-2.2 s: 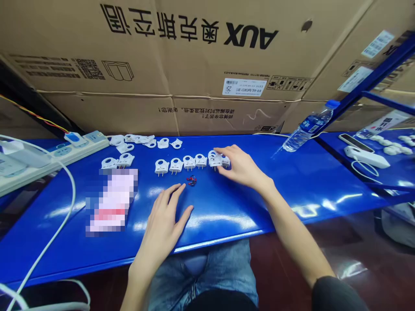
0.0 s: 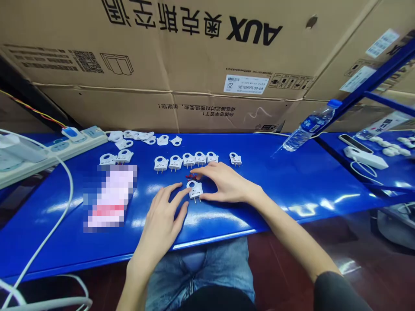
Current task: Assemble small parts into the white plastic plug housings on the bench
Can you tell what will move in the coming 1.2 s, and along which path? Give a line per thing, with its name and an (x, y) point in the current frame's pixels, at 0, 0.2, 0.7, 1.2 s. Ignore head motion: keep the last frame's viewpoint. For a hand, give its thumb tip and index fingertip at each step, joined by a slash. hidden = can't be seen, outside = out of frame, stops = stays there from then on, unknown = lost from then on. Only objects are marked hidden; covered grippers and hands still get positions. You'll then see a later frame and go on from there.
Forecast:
right hand: (199, 198)/(189, 174) (200, 182)/(191, 176) (198, 178)/(197, 179) (192, 189)/(192, 192)

